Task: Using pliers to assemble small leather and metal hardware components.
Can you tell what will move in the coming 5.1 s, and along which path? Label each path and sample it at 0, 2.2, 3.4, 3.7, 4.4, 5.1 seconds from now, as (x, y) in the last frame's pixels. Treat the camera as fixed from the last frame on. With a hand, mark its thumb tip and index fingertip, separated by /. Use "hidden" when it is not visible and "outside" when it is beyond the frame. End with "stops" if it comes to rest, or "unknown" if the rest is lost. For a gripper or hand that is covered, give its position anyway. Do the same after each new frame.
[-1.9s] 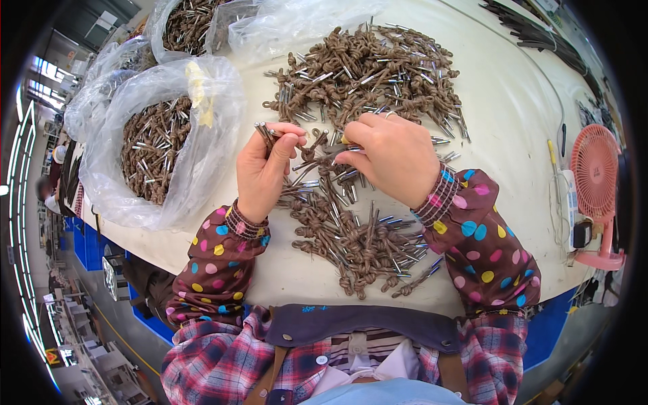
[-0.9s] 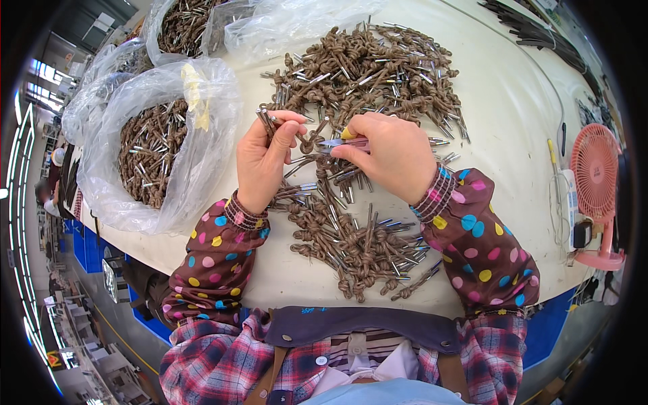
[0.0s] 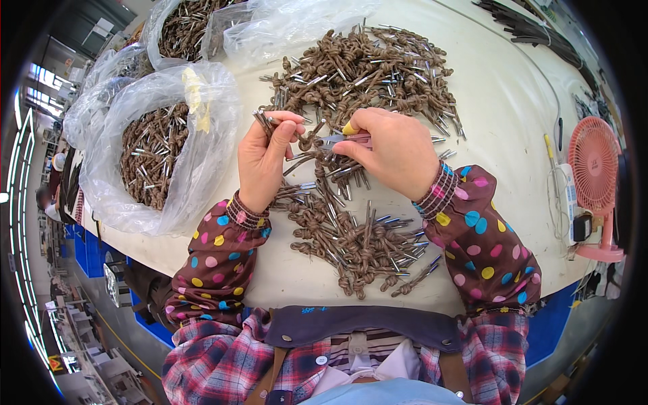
small thread snips: (342, 139) (373, 153) (385, 162) (382, 160) (369, 158) (400, 150)
bunch of metal-tipped brown knotted cords: (273, 127) (331, 161) (343, 147) (341, 146) (332, 143) (347, 161)
left hand: (290, 121)/(299, 118) (336, 171)/(330, 155) (348, 155)/(356, 153) (346, 156)/(355, 150) (332, 148)/(345, 142) (348, 179)/(340, 165)
right hand: (337, 145)/(357, 137) (379, 154)/(377, 135) (385, 171)/(406, 164) (386, 167)/(406, 160) (367, 167)/(387, 158) (399, 157)/(418, 151)

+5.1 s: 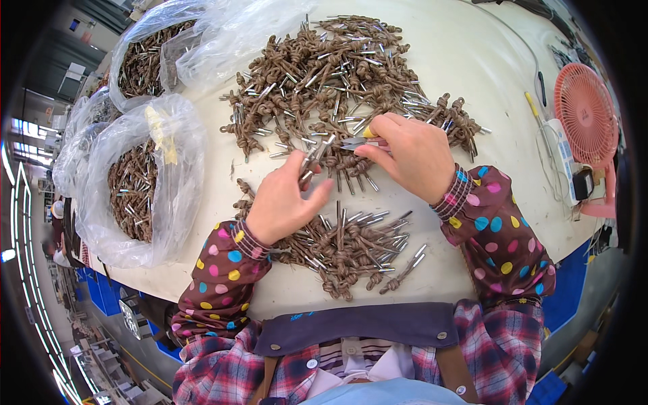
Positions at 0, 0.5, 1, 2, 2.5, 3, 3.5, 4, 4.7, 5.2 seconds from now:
small thread snips: (360, 142) (346, 164) (344, 167) (341, 156) (339, 150) (347, 141) (342, 163) (324, 143) (342, 134) hidden
bunch of metal-tipped brown knotted cords: (312, 164) (313, 193) (307, 199) (307, 200) (267, 172) (303, 206) hidden hidden hidden hidden
left hand: (316, 182)/(307, 169) (299, 195)/(313, 186) (302, 196)/(314, 186) (293, 193)/(304, 184) (279, 171)/(278, 161) (292, 204)/(304, 185) (282, 182)/(282, 170) (281, 178)/(286, 165) (282, 161)/(296, 137) (278, 173)/(288, 157)
right hand: (361, 150)/(380, 139) (354, 172)/(365, 154) (351, 178)/(363, 164) (348, 166)/(357, 153) (349, 160)/(360, 143) (354, 153)/(364, 134) (344, 171)/(352, 153) (321, 156)/(333, 133) (345, 146)/(357, 126) (311, 150)/(315, 134)

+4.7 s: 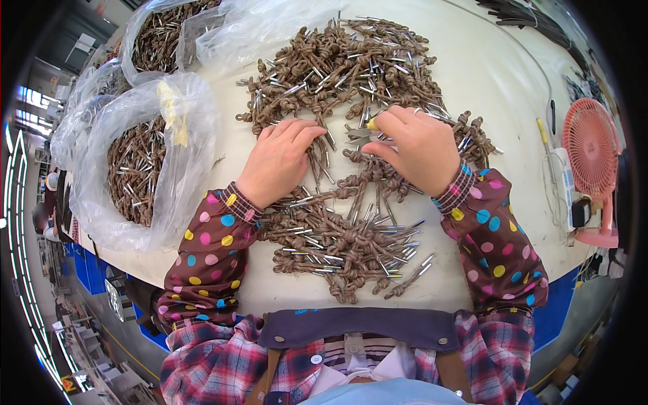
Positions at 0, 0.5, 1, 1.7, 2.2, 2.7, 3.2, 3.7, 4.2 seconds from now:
small thread snips: (367, 136) hidden hidden (334, 138) (356, 133) (377, 128) (381, 150) (378, 142) (375, 134)
bunch of metal-tipped brown knotted cords: (316, 164) (312, 168) (313, 170) (301, 167) (301, 167) (284, 171) (337, 181) (332, 180) (326, 176)
left hand: (298, 155)/(316, 132) (293, 166)/(306, 151) (294, 161)/(304, 151) (298, 167)/(303, 152) (295, 167)/(296, 152) (300, 161)/(287, 153) (330, 173)/(340, 156) (323, 173)/(336, 153) (326, 165)/(328, 147)
right hand: (368, 148)/(383, 130) (332, 147)/(338, 132) (328, 146)/(334, 135) (339, 151)/(352, 132) (321, 153)/(329, 139) (376, 139)/(391, 123) (386, 161)/(400, 142) (373, 153)/(379, 140) (375, 145)/(390, 130)

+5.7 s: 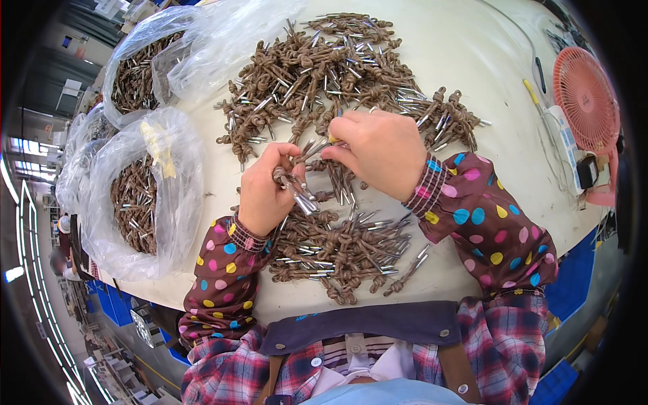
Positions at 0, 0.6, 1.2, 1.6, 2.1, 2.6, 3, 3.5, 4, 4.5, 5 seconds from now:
small thread snips: (329, 145) (362, 161) (330, 152) (318, 148) (317, 147) (324, 137) (349, 133) (361, 189) (371, 174) (381, 159) (354, 151)
bunch of metal-tipped brown knotted cords: (290, 182) (318, 191) (285, 186) (294, 195) (290, 196) (274, 194) (283, 172) (298, 190) (300, 194) (329, 204) hidden
left hand: (299, 167)/(292, 152) (301, 181)/(315, 176) (291, 163)/(280, 171) (283, 173)/(282, 177) (282, 176)/(281, 179) (279, 166)/(272, 178) (304, 177)/(292, 172) (316, 201)/(318, 187) (314, 208)/(312, 196) (332, 211)/(332, 195) (325, 173)/(318, 165)
right hand: (326, 153)/(345, 135) (366, 172)/(383, 152) (331, 163)/(349, 144) (318, 158)/(336, 142) (315, 155)/(333, 140) (324, 148)/(343, 129) (343, 143)/(366, 126) (365, 200)/(378, 180) (357, 211)/(367, 197) (385, 171)/(397, 151) (355, 160)/(369, 138)

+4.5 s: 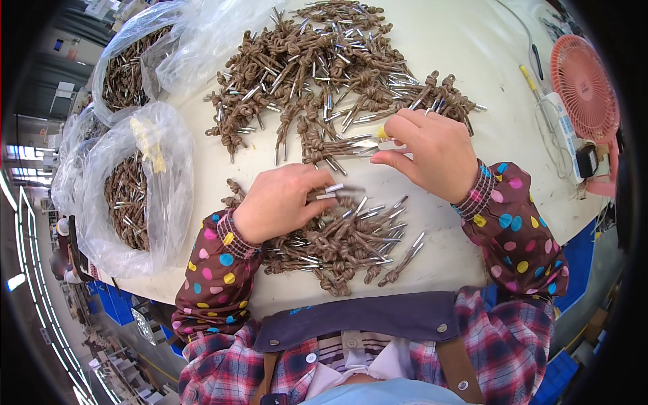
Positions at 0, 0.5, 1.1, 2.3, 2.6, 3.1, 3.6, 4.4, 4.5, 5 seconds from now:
small thread snips: (375, 146) (347, 139) (348, 124) (341, 147) (359, 113) (352, 125) (335, 140) (385, 130) (371, 141) (319, 149)
metal-tipped brown knotted cord: hidden (324, 155) (327, 141) (318, 168) hidden hidden hidden hidden hidden hidden
bunch of metal-tipped brown knotted cords: hidden hidden hidden hidden hidden (305, 140) (313, 136) (311, 146) (295, 143) (284, 145)
left hand: (325, 201)/(325, 184) (318, 162)/(311, 154) (295, 131)/(293, 124) (303, 138)/(313, 124) (310, 143)/(306, 132) (302, 140)/(314, 149) (305, 143)/(310, 154) (319, 157)/(311, 147) (307, 150)/(300, 145) (292, 143)/(292, 144)
right hand: (379, 158)/(392, 138) (348, 147)/(362, 125) (344, 133)/(346, 140) (335, 172)/(340, 146) (342, 143)/(349, 126) (346, 134)/(367, 117) (336, 153)/(356, 135) (378, 141)/(397, 124) (367, 155)/(382, 134) (325, 162)/(338, 143)

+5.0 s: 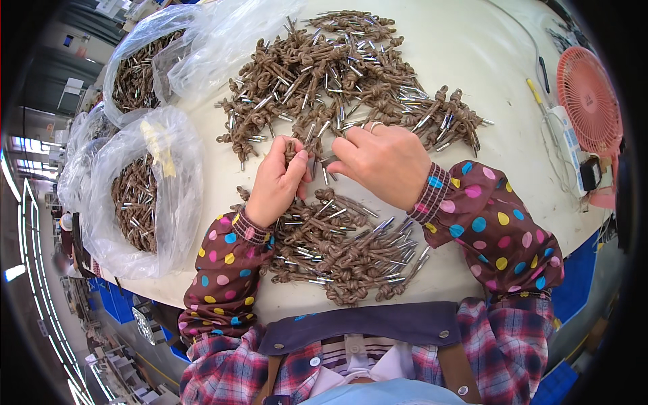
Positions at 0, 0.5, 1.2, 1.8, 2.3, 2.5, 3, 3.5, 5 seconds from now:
small thread snips: (330, 160) (312, 157) (336, 139) (348, 134) (348, 140) (355, 133) (344, 149) (332, 151) (365, 128)
bunch of metal-tipped brown knotted cords: (296, 154) (291, 158) (289, 146) (307, 152) (311, 154) (313, 154) (306, 153) (304, 149) hidden
left hand: (304, 153)/(303, 154) (286, 141)/(301, 145) (286, 141)/(287, 145) (316, 159)/(318, 157) (321, 161)/(323, 157) (320, 162)/(321, 158) (314, 161)/(315, 157) (308, 157)/(316, 152) (313, 151)/(317, 141)
right hand: (335, 172)/(349, 154) (316, 168)/(329, 151) (334, 151)/(354, 135) (332, 148)/(337, 121) (334, 150)/(346, 131) (348, 144)/(367, 127) (346, 155)/(364, 141) (334, 161)/(350, 147) (362, 137)/(376, 120)

